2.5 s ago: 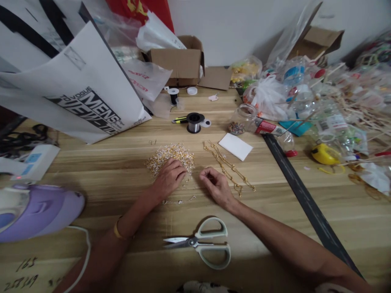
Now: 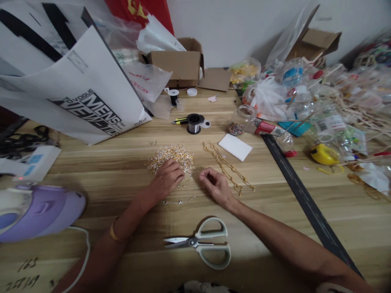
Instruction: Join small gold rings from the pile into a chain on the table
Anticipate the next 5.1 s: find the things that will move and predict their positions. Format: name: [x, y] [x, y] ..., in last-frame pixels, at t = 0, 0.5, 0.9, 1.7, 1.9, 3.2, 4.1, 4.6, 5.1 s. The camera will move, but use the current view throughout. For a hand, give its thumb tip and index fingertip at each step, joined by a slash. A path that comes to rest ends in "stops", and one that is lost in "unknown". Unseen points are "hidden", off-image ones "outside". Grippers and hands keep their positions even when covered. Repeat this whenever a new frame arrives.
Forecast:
short chain of small gold rings: [200, 176] [200, 176] [200, 176] [199, 176] [200, 175] [197, 184] stops
small gold ring: hidden hidden hidden [184, 172] [184, 169] [193, 178] stops
left hand: [185, 176]/[184, 179] [185, 176]/[183, 179] [185, 177]/[182, 181] [185, 174]/[184, 176] [185, 170]/[184, 172] [194, 180]/[192, 181] stops
right hand: [200, 177]/[202, 181] [200, 177]/[201, 181] [200, 177]/[201, 182] [200, 178]/[201, 181] [200, 178]/[201, 182] [198, 185]/[198, 188] stops

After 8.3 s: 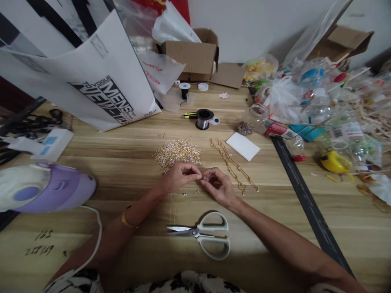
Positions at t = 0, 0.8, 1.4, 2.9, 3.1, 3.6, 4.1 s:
left hand: [202, 177]/[200, 178] [200, 176]/[199, 177] [201, 176]/[200, 178] [198, 171]/[195, 178] [200, 176]/[195, 184] [199, 176]/[196, 181] [194, 163]/[194, 166]

